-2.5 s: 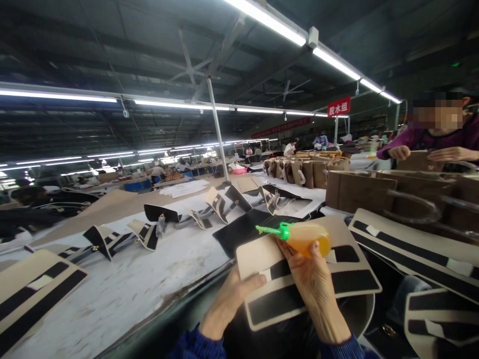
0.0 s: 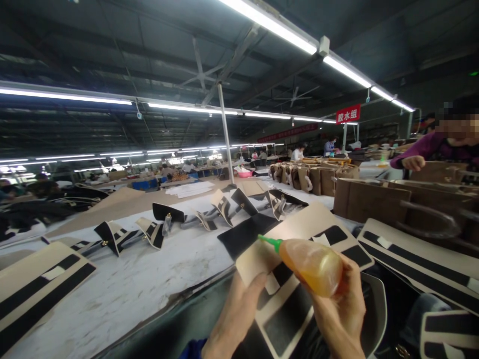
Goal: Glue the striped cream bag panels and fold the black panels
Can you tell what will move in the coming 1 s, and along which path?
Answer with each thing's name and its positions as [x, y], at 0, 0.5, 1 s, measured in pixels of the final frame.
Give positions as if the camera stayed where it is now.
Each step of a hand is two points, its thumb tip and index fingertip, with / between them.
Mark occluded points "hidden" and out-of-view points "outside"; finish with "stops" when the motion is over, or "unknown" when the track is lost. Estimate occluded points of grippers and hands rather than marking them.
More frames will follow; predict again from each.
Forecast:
glue bottle with green nozzle: [308, 264] [314, 264] [321, 257]
striped cream bag panel: [299, 279] [289, 279] [287, 282]
left hand: [263, 271]/[259, 254] [250, 272]/[243, 261] [243, 277]/[240, 270]
right hand: [299, 271]/[325, 257] [307, 267]/[329, 251] [319, 261]/[343, 255]

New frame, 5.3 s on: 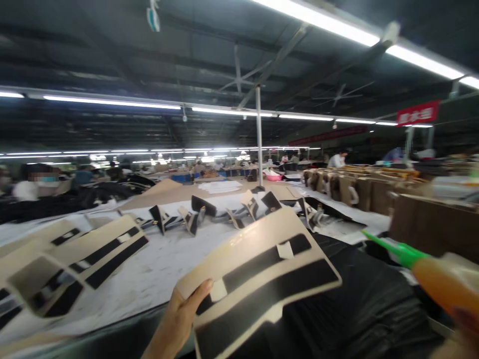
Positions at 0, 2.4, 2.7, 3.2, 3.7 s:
glue bottle with green nozzle: hidden outside [469, 308] [360, 268] [354, 294]
striped cream bag panel: [258, 279] [168, 254] stops
striped cream bag panel: hidden [373, 338] [333, 289] [320, 279] [359, 284]
left hand: [210, 279]/[210, 273] [279, 270]/[270, 283] [292, 252]/[290, 259] [307, 296]/[299, 271] [317, 280]/[310, 256]

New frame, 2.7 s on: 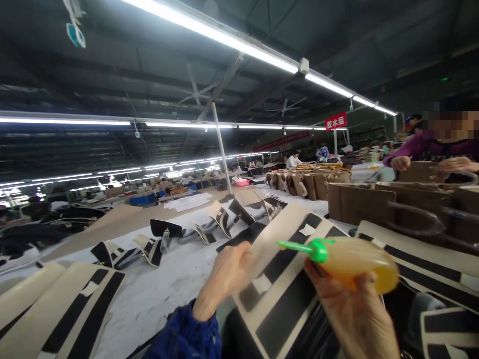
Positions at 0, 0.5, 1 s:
glue bottle with green nozzle: [356, 264] [301, 254] [294, 279]
striped cream bag panel: [283, 279] [274, 274] [297, 269]
left hand: [249, 256]/[246, 263] [262, 295]/[259, 272] [266, 277]/[263, 256]
right hand: [364, 261]/[348, 240] [309, 254]/[302, 241] [295, 286]/[309, 261]

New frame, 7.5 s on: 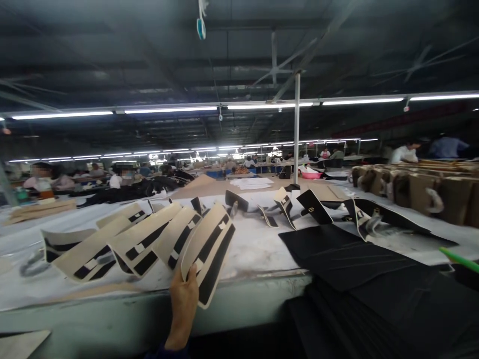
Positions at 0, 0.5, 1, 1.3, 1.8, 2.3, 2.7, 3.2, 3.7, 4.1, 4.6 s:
glue bottle with green nozzle: hidden outside outside outside outside outside outside outside [452, 298] [399, 314] [415, 312]
striped cream bag panel: [207, 254] hidden hidden hidden hidden [220, 237] stops
striped cream bag panel: hidden hidden hidden hidden hidden hidden outside [412, 322] [388, 324] [398, 334] [387, 330]

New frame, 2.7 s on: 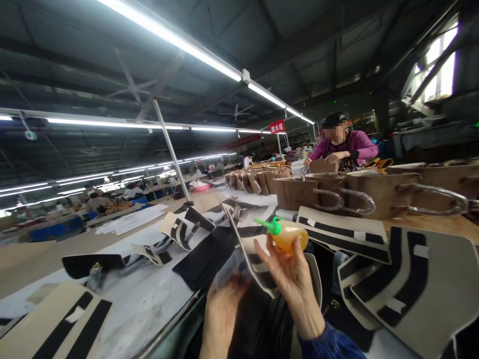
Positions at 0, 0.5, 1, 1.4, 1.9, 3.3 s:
glue bottle with green nozzle: [289, 236] [264, 244] [251, 251] [232, 287] [238, 277] [233, 289]
striped cream bag panel: [253, 254] [233, 289] [222, 306] [222, 313] [227, 309] [221, 307]
left hand: [234, 275]/[229, 266] [197, 271]/[196, 255] [214, 320]/[213, 306] [208, 307]/[210, 299] [207, 308]/[206, 290] [199, 310]/[198, 299]
right hand: [299, 233]/[288, 229] [271, 240]/[264, 239] [253, 253]/[253, 241] [224, 303]/[239, 267] [230, 296]/[246, 263] [227, 292]/[244, 265]

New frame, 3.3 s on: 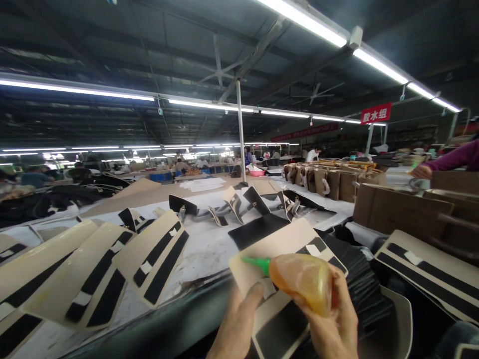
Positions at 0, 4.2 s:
glue bottle with green nozzle: [301, 280] [358, 263]
striped cream bag panel: [284, 289] [229, 276]
left hand: [259, 279]/[255, 269] [193, 282]/[187, 276]
right hand: [294, 279]/[318, 264] [341, 257]/[375, 262]

